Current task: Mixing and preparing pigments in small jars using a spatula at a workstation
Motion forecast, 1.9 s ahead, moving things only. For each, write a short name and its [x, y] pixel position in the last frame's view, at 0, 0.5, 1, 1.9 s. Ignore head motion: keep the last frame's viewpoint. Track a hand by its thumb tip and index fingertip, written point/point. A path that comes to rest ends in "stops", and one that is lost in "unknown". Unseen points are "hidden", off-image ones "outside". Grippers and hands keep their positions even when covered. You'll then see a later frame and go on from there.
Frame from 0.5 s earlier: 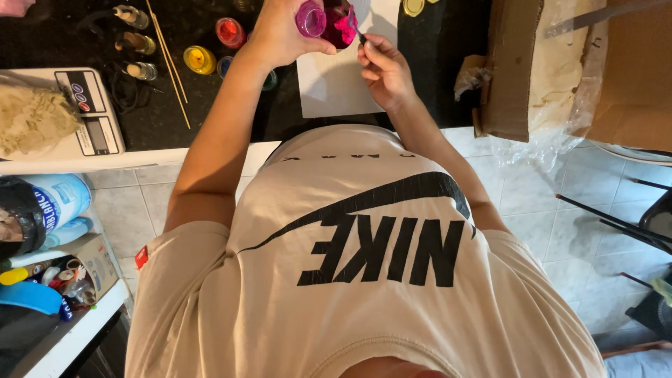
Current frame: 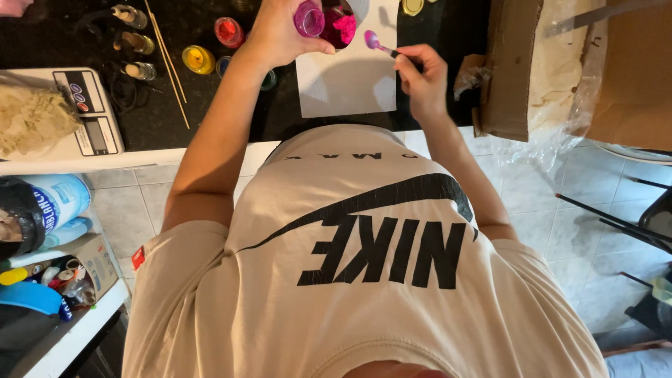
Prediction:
small magenta pigment jar: [309, 20] [309, 19] [298, 24] [320, 43]
black-handled spatula with pink-stained tip: [393, 54] [375, 51] [414, 61] [467, 24]
left hand: [334, 53]/[314, 16] [335, 52]/[314, 16] [321, 46]/[313, 11] [342, 86]/[343, 56]
right hand: [396, 55]/[396, 51] [381, 51]/[378, 62] [421, 64]/[413, 71] [523, 45]/[485, 12]

